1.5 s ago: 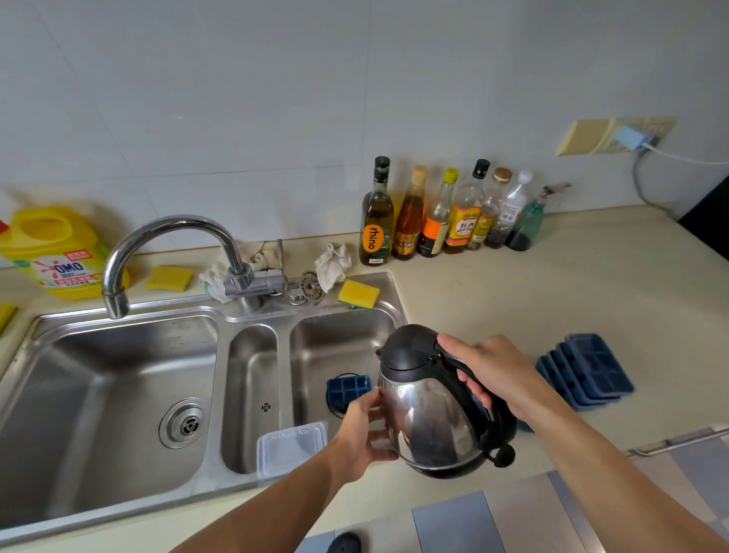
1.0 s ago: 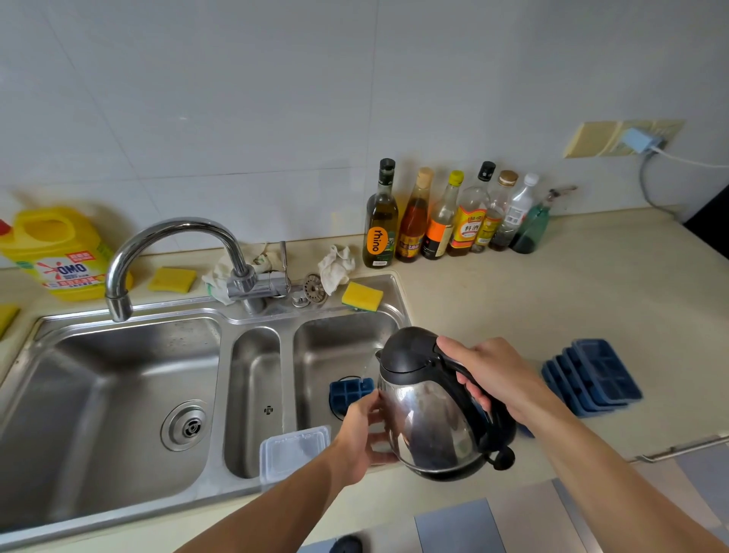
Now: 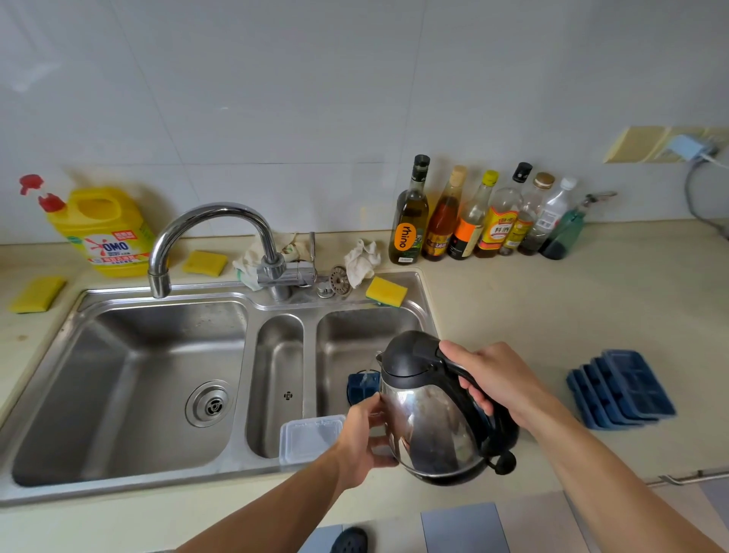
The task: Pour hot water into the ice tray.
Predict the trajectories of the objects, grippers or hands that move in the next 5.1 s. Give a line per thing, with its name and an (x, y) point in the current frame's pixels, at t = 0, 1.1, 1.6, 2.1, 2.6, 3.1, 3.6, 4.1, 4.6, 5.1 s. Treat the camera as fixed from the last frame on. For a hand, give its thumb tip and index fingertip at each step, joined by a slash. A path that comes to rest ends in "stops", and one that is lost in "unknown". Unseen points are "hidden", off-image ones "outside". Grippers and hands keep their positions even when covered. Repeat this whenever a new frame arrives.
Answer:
steel kettle with black handle: (436, 412) (451, 416) (442, 389) (464, 334) (480, 293) (484, 283) (498, 285) stops
clear plastic lid: (311, 439) (311, 439) (311, 439) (311, 439) (311, 439) (311, 439) (311, 439) (320, 444) (346, 414) (373, 389)
left hand: (379, 400)/(399, 415) (393, 400)/(414, 419) (393, 362)/(405, 380) (439, 299)/(446, 296) (484, 265)/(474, 259) (441, 293)/(437, 293) (297, 380)/(296, 390) (282, 437)/(279, 449) (319, 402)/(311, 417) (354, 378)/(351, 392)
right hand: (440, 342)/(464, 384) (464, 348)/(483, 391) (471, 334)/(485, 377) (514, 288)/(510, 327) (533, 262)/(535, 293) (517, 273)/(529, 285) (352, 401)/(366, 413) (345, 438)/(360, 449) (370, 406)/(383, 417) (390, 384)/(395, 384)

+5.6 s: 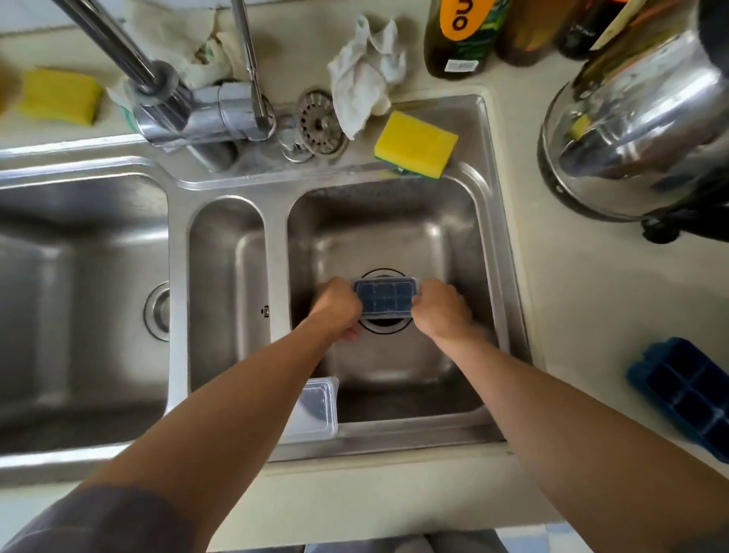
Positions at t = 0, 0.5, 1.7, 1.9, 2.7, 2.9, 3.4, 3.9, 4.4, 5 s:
blue ice tray: (385, 299) (384, 300) (413, 282) (429, 261) (434, 292) (456, 211) (479, 235) (506, 282) (369, 93) (456, 236)
clear plastic lid: (385, 296) (385, 298) (408, 267) (421, 242) (427, 250) (448, 185) (468, 206) (490, 242) (374, 84) (451, 213)
left hand: (353, 299)/(354, 304) (350, 296)/(353, 300) (390, 182)/(377, 240) (396, 134)/(375, 220) outside/(329, 178) unknown
right hand: (421, 299)/(417, 300) (420, 297)/(414, 296) (459, 303)/(445, 323) (567, 205)/(535, 295) (518, 22)/(524, 231) (620, 5)/(484, 176) outside/(497, 102) unknown

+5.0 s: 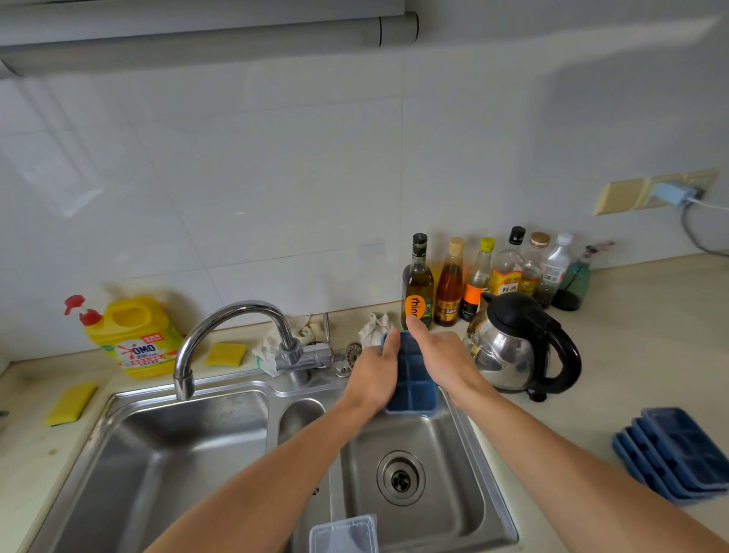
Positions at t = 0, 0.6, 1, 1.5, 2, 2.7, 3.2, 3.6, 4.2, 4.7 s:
blue ice tray: (412, 375) (422, 376) (487, 391) (700, 418) (698, 438) stops
blue ice tray: (599, 488) (599, 488) (599, 488) (599, 488) (599, 488) (609, 494) (573, 504) (436, 456) (402, 466) (397, 471)
clear plastic lid: (412, 373) (422, 374) (487, 389) (699, 415) (696, 435) stops
left hand: (393, 328)/(408, 364) (398, 340)/(413, 370) (469, 348)/(471, 375) (699, 430)/(688, 438) (701, 453)/(676, 446) (589, 474)/(573, 458) (536, 501)/(527, 499) (407, 457)/(409, 456) (381, 471)/(382, 474) (380, 444)/(386, 449)
right hand: (408, 316)/(427, 351) (427, 375)/(429, 391) (501, 389)/(495, 400) (724, 420)/outside outside (688, 478)/(698, 497) (591, 496)/(596, 494) (456, 449)/(451, 445) (417, 468)/(409, 461) (429, 425)/(432, 414)

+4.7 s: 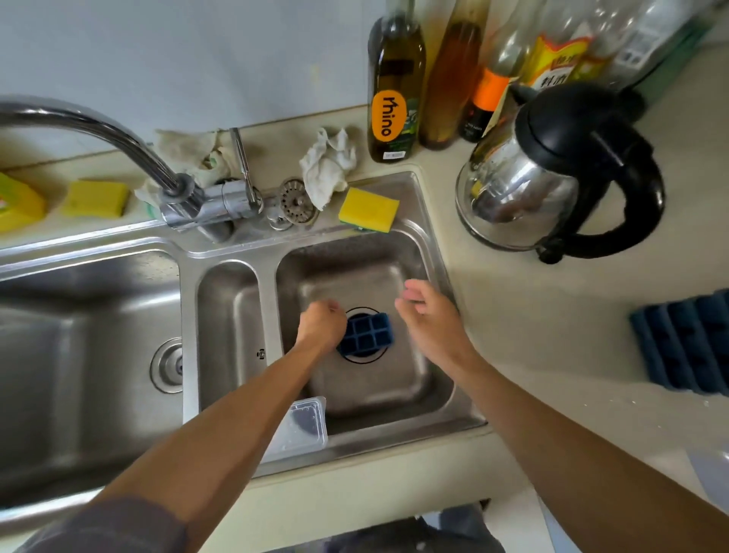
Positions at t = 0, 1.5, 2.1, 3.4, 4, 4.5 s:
steel kettle with black handle: (552, 173) (537, 272) (493, 347) (452, 376) stops
left hand: (335, 312)/(343, 315) (424, 298)/(435, 305) (408, 349)/(436, 357) (364, 389)/(401, 396) (365, 388)/(401, 398) (364, 393)/(402, 407)
right hand: (397, 299)/(403, 280) (652, 263)/(606, 344) (631, 346)/(627, 419) (467, 349)/(510, 418) (458, 339)/(505, 414) (457, 343)/(505, 412)

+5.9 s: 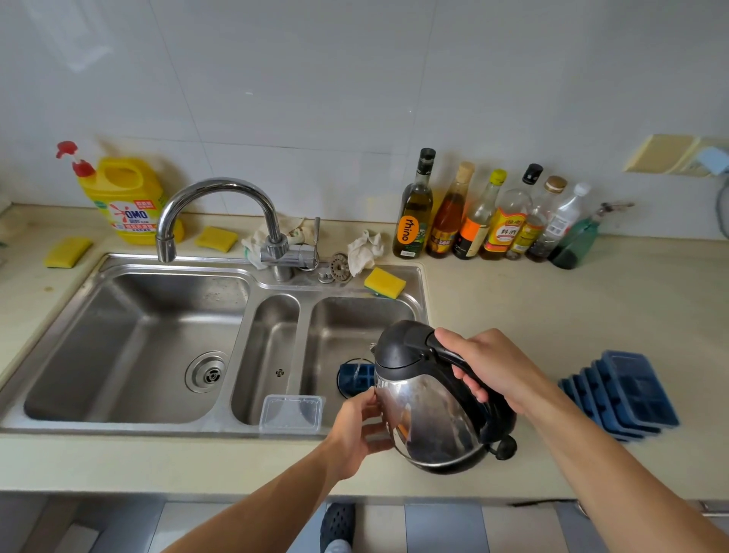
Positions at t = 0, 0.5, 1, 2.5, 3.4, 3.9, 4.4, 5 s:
steel kettle with black handle: (434, 398) (446, 400) (453, 399) (438, 383) (445, 370) (479, 326) (486, 291) (490, 286)
left hand: (375, 393)/(396, 407) (386, 393)/(408, 407) (391, 388)/(412, 402) (375, 376)/(397, 389) (390, 351)/(406, 363) (452, 303)/(450, 296) (473, 274)/(470, 265) (361, 311)/(358, 326)
right hand: (436, 329)/(458, 375) (454, 330)/(472, 377) (464, 326)/(480, 372) (439, 308)/(458, 351) (476, 303)/(484, 355) (525, 289)/(518, 332) (526, 268)/(516, 301) (480, 270)/(484, 289)

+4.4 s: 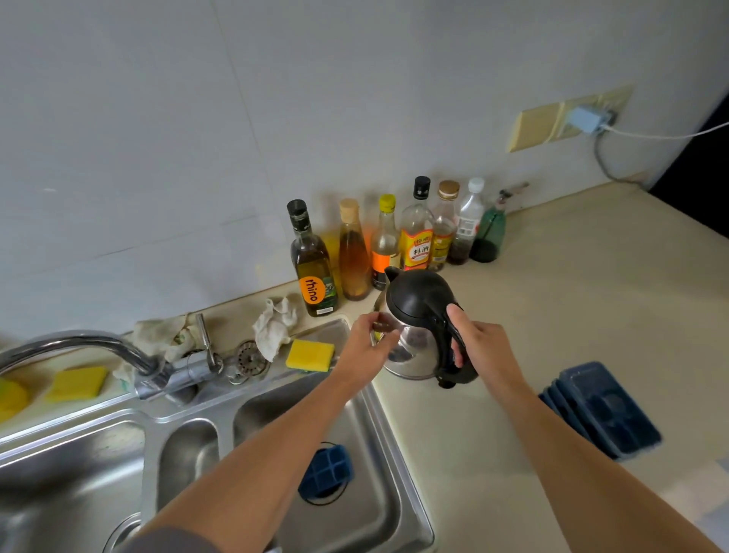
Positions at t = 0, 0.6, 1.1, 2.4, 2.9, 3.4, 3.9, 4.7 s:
blue ice tray: (326, 471) (326, 471) (326, 471) (326, 471) (323, 470) (316, 466) (347, 441) (259, 388)
clear plastic lid: outside outside outside (323, 468) (324, 467) (317, 464) (346, 435) (261, 381)
left hand: (397, 330)/(391, 319) (283, 429)/(286, 448) outside (294, 474)/(301, 470) (294, 473)/(298, 478) (282, 421)/(287, 449) (311, 393)/(311, 400) (217, 354)/(242, 374)
right hand: (451, 308)/(453, 350) (400, 343)/(413, 365) outside (345, 455)/(346, 458) (347, 455)/(342, 463) (338, 458)/(337, 467) (341, 390)/(361, 427) (273, 342)/(288, 401)

